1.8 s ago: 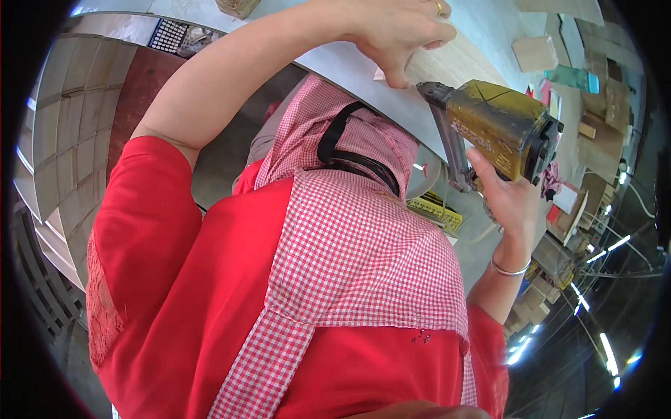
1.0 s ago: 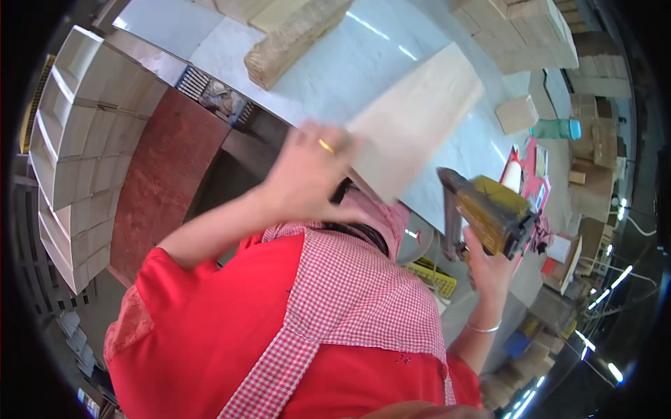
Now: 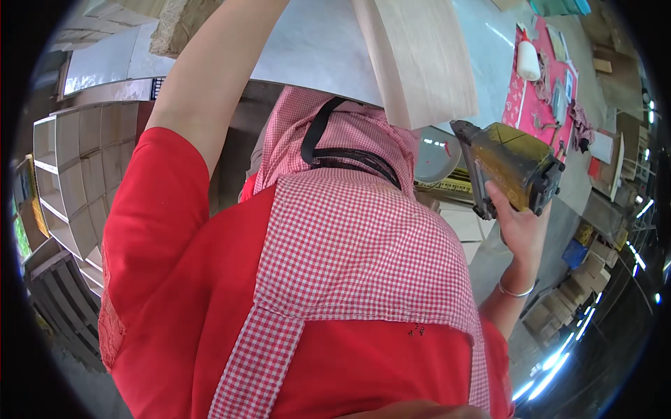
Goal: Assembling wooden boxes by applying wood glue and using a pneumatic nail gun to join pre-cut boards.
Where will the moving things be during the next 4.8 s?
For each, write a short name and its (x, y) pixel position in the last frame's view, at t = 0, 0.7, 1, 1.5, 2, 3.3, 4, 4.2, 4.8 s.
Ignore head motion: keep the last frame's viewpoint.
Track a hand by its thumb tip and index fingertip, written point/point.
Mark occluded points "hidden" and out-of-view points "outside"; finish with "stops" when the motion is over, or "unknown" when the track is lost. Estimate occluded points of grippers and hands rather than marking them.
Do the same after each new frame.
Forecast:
yellow pneumatic nail gun: (508, 168) (502, 175) (514, 165) (521, 159) (522, 151) (541, 127) (543, 127) (528, 130) (486, 117)
long open wooden box: (419, 58) (421, 66) (422, 68) (425, 73) (418, 56) (444, 53) (418, 52) (423, 47) (422, 40)
left hand: outside outside outside outside outside (404, 86)/(411, 34) (372, 89)/(377, 0) (353, 98)/(348, 18) (382, 87)/(381, 8)
right hand: (490, 185)/(503, 169) (474, 192)/(493, 174) (488, 191)/(504, 169) (495, 186)/(508, 170) (504, 169)/(519, 152) (521, 145)/(533, 130) (518, 147)/(531, 133) (503, 151)/(515, 134) (453, 152)/(470, 128)

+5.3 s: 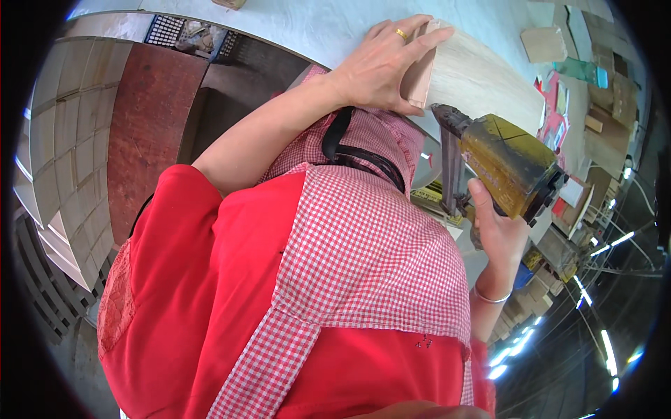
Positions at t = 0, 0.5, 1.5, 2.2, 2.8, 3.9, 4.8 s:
yellow pneumatic nail gun: (506, 166) (517, 116) (552, 185) (515, 156) hidden hidden (524, 179)
long open wooden box: (477, 79) (461, 63) (449, 50) (367, 9) hidden hidden hidden
left hand: (416, 106)/(449, 30) (416, 113)/(436, 22) (352, 50)/(313, 19) (316, 53)/(303, 33) unknown
right hand: (476, 181)/(490, 166) (488, 143)/(508, 119) (537, 189)/(544, 186) (505, 163)/(521, 169) (551, 148)/(572, 156) (498, 91)/(507, 87) (517, 29)/(541, 62)

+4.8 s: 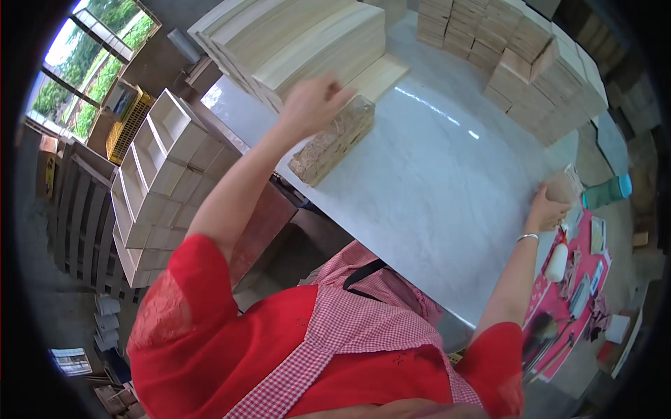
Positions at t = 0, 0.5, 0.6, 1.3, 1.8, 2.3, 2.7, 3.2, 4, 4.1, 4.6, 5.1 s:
long wooden board: (377, 79) (388, 70) (388, 64) (358, 154) (359, 156) (383, 135) (384, 139) (373, 122) (374, 192) (377, 190) stops
small square wooden board: (561, 189) (573, 234) (569, 245) (512, 265) (496, 282) (499, 288) (495, 287) (471, 282) (441, 240) stops
left hand: (351, 91)/(335, 94) (373, 102)/(357, 85) (373, 96)/(357, 85) (340, 176)/(354, 163) (349, 169)/(365, 157) (397, 119)/(394, 116) (405, 143)/(411, 122) (420, 202)/(443, 168) (418, 262)/(462, 223) stops
right hand: (543, 182)/(569, 207) (554, 224)/(587, 241) (549, 235)/(582, 253) (494, 263)/(533, 260) (474, 280)/(511, 277) (479, 286)/(517, 281) (475, 286)/(515, 281) (445, 291)/(492, 270) (418, 258)/(457, 223) stops

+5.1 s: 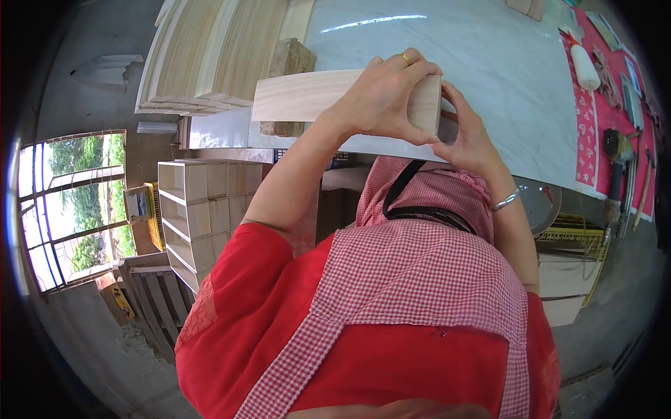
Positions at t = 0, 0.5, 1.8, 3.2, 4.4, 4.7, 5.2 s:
yellow pneumatic nail gun: (616, 152) (616, 152) (616, 152) (571, 110) (508, 114) (512, 87) (491, 54)
long wooden board: (335, 97) (337, 97) (338, 92) (331, 99) (357, 88) (353, 87) (349, 90)
small square wooden board: (440, 108) (439, 108) hidden hidden (434, 134) stops
left hand: (425, 136)/(437, 74) (424, 137)/(434, 72) (419, 131)/(427, 71) (423, 129)/(429, 69) (438, 125)/(434, 75) (444, 126)/(438, 73) (443, 130)/(434, 79)

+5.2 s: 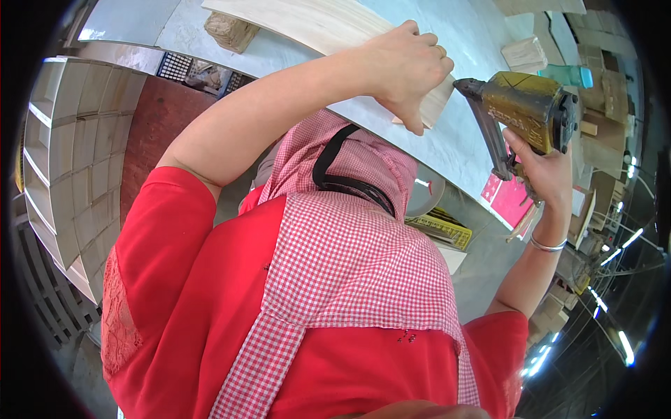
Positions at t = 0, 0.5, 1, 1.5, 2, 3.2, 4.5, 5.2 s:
yellow pneumatic nail gun: (521, 110) (522, 112) (529, 180) (514, 190) stops
long wooden board: (330, 26) (331, 28) (346, 41) (416, 44) (370, 71) (375, 59) (411, 69) (410, 68)
small square wooden board: hidden hidden hidden hidden (519, 55) (479, 184) (445, 112) (444, 114)
left hand: (410, 117)/(427, 70) (410, 123)/(428, 70) (395, 50)/(378, 20) (381, 10)/(380, 11) (325, 82)/(329, 81) (449, 150)/(465, 120) (446, 139)/(476, 96) (444, 138)/(473, 96)
right hand: (506, 134)/(517, 115) (507, 132)/(517, 117) (514, 198)/(534, 185) (503, 196)/(521, 194) (505, 52)/(528, 79) (467, 182)/(468, 176) (421, 124)/(455, 108) (422, 122)/(457, 107)

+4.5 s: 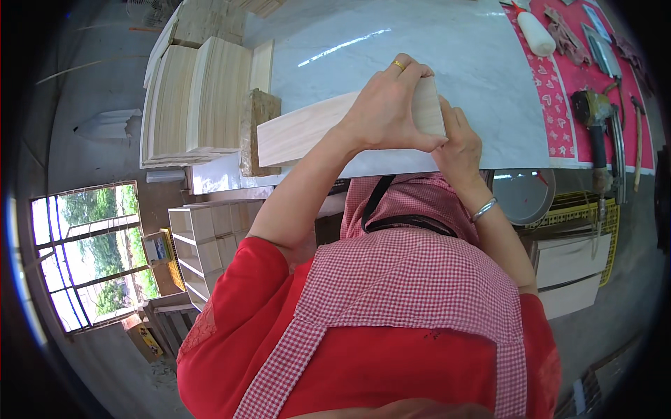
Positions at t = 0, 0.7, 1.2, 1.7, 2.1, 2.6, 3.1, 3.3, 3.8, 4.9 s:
yellow pneumatic nail gun: (593, 113) (593, 113) (593, 113) (593, 113) (593, 113) (593, 113) (597, 110) (608, 96) (534, 99) (521, 95)
long wooden board: (341, 120) (341, 120) (341, 121) (341, 121) (340, 124) (335, 123) (340, 120) (348, 115) (349, 107) (349, 113)
small square wooden board: (441, 107) (440, 109) (440, 111) (439, 111) (440, 112) hidden hidden hidden (446, 133) (445, 138)
left hand: (433, 136)/(425, 75) (433, 136)/(425, 76) (431, 138)/(423, 75) (434, 138)/(423, 75) (433, 138)/(423, 76) (436, 134)/(424, 71) (455, 134)/(443, 78) (459, 130)/(448, 77) (450, 125)/(442, 68) (453, 127)/(441, 74)
right hand: (436, 133)/(441, 96) (433, 132)/(441, 94) (422, 149)/(438, 83) (431, 183)/(446, 128) (434, 169)/(448, 112) (484, 176)/(489, 149) (599, 136)/(614, 121) (610, 130)/(616, 118) (553, 133)/(560, 97) (543, 137)/(549, 84)

